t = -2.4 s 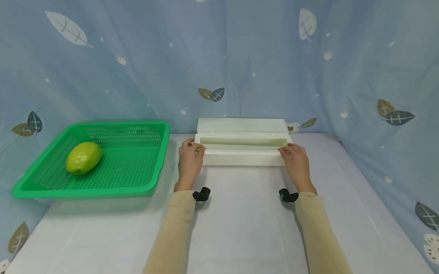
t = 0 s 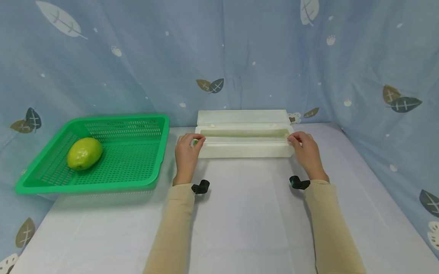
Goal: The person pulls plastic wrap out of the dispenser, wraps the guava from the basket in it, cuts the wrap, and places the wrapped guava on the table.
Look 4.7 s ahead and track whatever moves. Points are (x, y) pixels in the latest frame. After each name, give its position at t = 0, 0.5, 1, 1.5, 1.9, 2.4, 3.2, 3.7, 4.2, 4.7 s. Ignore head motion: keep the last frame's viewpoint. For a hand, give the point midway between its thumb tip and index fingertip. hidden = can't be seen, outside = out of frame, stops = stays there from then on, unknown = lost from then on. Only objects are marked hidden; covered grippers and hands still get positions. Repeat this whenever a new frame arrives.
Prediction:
left hand: (202, 138) (205, 149) (201, 155) (206, 151) (211, 151) (211, 152) (204, 147) (201, 145) (197, 143) (195, 145)
right hand: (290, 137) (294, 139) (296, 143) (298, 148) (287, 151) (289, 148) (291, 141) (295, 136) (298, 133) (303, 132)

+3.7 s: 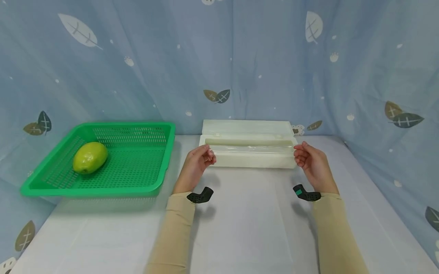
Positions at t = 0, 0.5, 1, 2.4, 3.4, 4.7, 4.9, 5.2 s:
clear plastic wrap: (252, 148) (252, 146) (253, 145) (255, 147) (257, 144) (263, 143) stops
right hand: (300, 147) (302, 144) (308, 142) (317, 142) (321, 140) (330, 137) stops

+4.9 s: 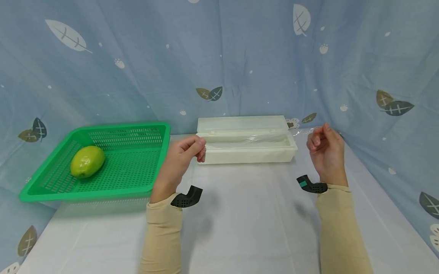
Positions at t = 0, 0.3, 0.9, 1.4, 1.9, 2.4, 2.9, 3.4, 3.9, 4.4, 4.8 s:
clear plastic wrap: (254, 139) (255, 139) (258, 142) (258, 142) (259, 142) (259, 142) (260, 142) (259, 142) (262, 144) stops
left hand: (200, 150) (198, 149) (201, 156) (200, 158) (197, 156) (195, 154) (195, 155) (187, 156) (191, 159) (185, 160) (178, 160)
right hand: (321, 129) (321, 128) (329, 126) (334, 126) (337, 126) (337, 127) (339, 127) (339, 128) (352, 128) (358, 134) (361, 137)

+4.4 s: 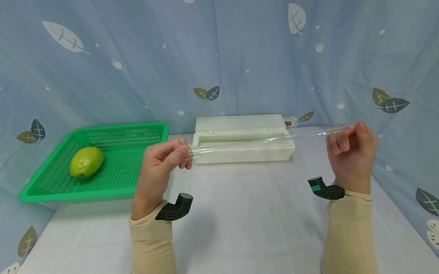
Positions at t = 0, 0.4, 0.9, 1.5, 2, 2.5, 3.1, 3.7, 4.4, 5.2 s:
clear plastic wrap: (257, 142) (256, 144) (256, 145) (257, 146) (255, 147) (254, 150) (257, 151) (255, 155) (251, 185) (250, 207)
left hand: (180, 159) (174, 159) (172, 161) (170, 162) (168, 163) (164, 166) (167, 168) (176, 177) (191, 225) (186, 273)
right hand: (351, 131) (354, 134) (355, 136) (360, 138) (362, 138) (367, 142) (370, 144) (361, 153) (341, 197) (324, 259)

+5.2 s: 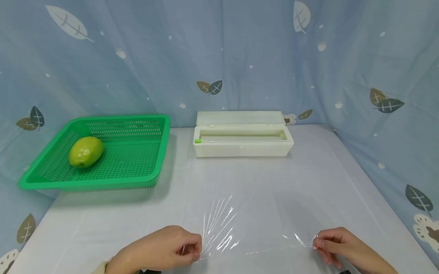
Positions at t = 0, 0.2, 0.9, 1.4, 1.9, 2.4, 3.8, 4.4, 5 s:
left hand: (190, 261) (189, 266) (194, 268) (196, 270) (195, 263) (192, 257) (187, 207) (124, 154) (70, 158)
right hand: (321, 249) (317, 257) (314, 262) (312, 261) (310, 259) (309, 256) stops

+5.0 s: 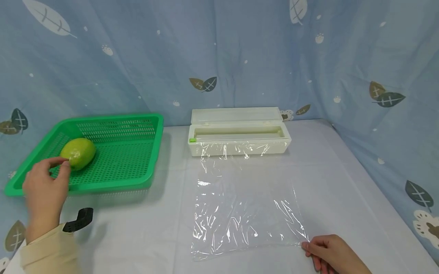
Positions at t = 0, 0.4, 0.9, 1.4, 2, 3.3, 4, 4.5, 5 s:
green guava: (78, 154) (78, 154) (75, 152) (69, 153) (68, 169) (79, 167) (82, 165) (85, 156) (95, 145)
left hand: (57, 162) (56, 165) (55, 161) (55, 167) (58, 169) (74, 160) (73, 157) (76, 150) (85, 140)

